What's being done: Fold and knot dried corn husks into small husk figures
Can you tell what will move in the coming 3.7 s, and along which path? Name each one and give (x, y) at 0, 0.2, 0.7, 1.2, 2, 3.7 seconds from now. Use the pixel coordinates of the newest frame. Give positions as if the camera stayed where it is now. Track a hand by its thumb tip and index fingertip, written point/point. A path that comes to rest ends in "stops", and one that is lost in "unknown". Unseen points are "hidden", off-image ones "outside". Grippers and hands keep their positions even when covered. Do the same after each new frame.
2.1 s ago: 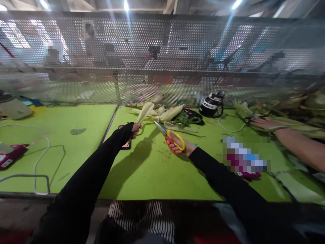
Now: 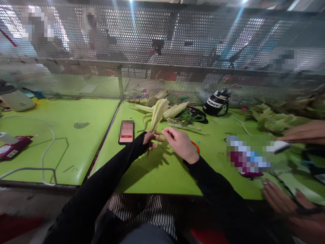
pale corn husk bundle: (156, 121) (160, 124) (170, 127) (165, 119) (182, 128) (165, 131)
left hand: (154, 134)/(160, 134) (157, 138)/(161, 138) (165, 143)/(164, 148) (162, 133)/(162, 139) (171, 145)/(168, 153) (160, 135)/(157, 143)
right hand: (163, 131)/(162, 136) (162, 131)/(162, 136) (151, 131)/(152, 135) (164, 137)/(161, 132) unknown

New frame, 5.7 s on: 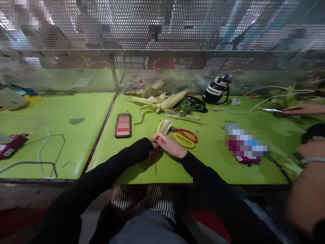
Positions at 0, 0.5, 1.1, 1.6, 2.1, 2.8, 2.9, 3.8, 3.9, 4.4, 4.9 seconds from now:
pale corn husk bundle: (162, 131) (160, 135) (160, 135) (163, 135) (165, 134) (164, 133) (165, 135) (167, 133) (167, 132) (168, 133) (168, 135)
right hand: (156, 140)/(155, 141) (159, 146)/(156, 147) (159, 146)/(158, 149) (162, 147)/(161, 148) (158, 143)/(161, 146) (158, 143)/(160, 142) (161, 146)/(164, 148) (161, 142)/(160, 143) (161, 142)/(159, 144) (165, 144)/(163, 146) (168, 145)/(168, 148)

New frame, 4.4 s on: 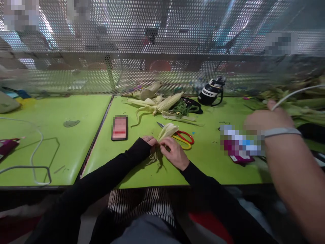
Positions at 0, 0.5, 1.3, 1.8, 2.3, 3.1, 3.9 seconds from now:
left hand: (154, 144)/(156, 146) (153, 146)/(152, 150) (160, 142)/(154, 146) (160, 150)/(155, 149) (156, 149)/(155, 149) (151, 151)/(153, 150) (157, 143)/(155, 138)
right hand: (161, 146)/(160, 148) (164, 147)/(164, 149) (162, 146)/(161, 149) (158, 150)/(156, 146) (157, 146)/(155, 147) (163, 152)/(162, 154) (169, 130)/(173, 123)

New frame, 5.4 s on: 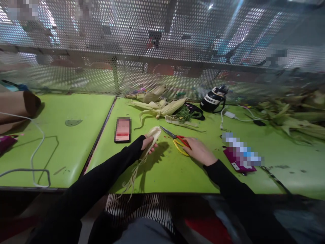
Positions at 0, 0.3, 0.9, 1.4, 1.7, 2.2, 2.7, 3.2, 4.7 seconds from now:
pale corn husk bundle: (150, 142) (149, 141) (149, 137) (151, 137) (152, 138) (154, 141) (153, 140) (159, 128) (165, 129)
red and yellow handled scissors: (177, 140) (177, 140) (175, 149) (176, 150) (174, 151) (176, 154) (179, 137) (187, 141) (187, 141)
left hand: (154, 136)/(156, 139) (152, 136)/(157, 138) (156, 133)/(155, 133) (158, 134)/(156, 133) (158, 137)/(158, 137) (161, 140)/(159, 143) (158, 132)/(156, 128) (161, 134)/(162, 135) (160, 133)/(158, 141)
right hand: (182, 146)/(182, 143) (181, 146)/(182, 143) (171, 158)/(174, 147) (171, 160)/(172, 145) (167, 159)/(171, 151) (171, 153)/(178, 159) (173, 137)/(175, 137) (160, 129)/(161, 132) (159, 135)/(160, 136)

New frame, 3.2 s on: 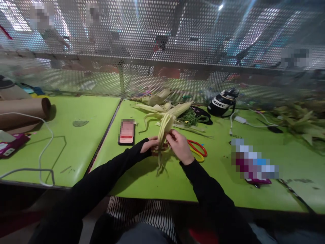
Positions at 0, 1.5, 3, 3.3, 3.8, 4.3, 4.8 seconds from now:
pale corn husk bundle: (163, 133) (169, 133) (160, 135) (164, 136) (157, 132) (161, 136) (160, 137)
left hand: (165, 139)/(166, 140) (164, 138)/(161, 146) (161, 136)/(156, 139) (162, 138)/(157, 141) (158, 133)/(156, 139) (165, 142)/(162, 144) (163, 144)/(162, 146)
right hand: (165, 133)/(165, 137) (163, 140)/(164, 140) (165, 140)/(166, 139) (164, 142)/(168, 142) (164, 139)/(172, 134) (164, 140)/(174, 128) (170, 136)/(171, 131)

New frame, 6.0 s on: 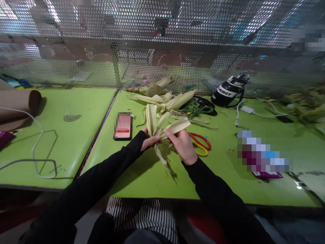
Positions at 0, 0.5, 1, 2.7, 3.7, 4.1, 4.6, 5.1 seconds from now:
pale corn husk bundle: (159, 130) (157, 130) (156, 133) (150, 132) (157, 127) (155, 128) (151, 140) (152, 148)
left hand: (163, 136)/(159, 130) (162, 137)/(158, 132) (163, 137)/(164, 134) (147, 119)/(150, 125) (162, 135)/(163, 131) (162, 131)/(162, 127) (159, 131)/(158, 128) (159, 131)/(153, 130)
right hand: (164, 130)/(167, 129) (180, 120)/(190, 110) (168, 128)/(170, 129) (169, 124)/(171, 128) (161, 130)/(167, 136) (159, 129)/(162, 128) (157, 133)/(159, 131) (155, 134)/(158, 135)

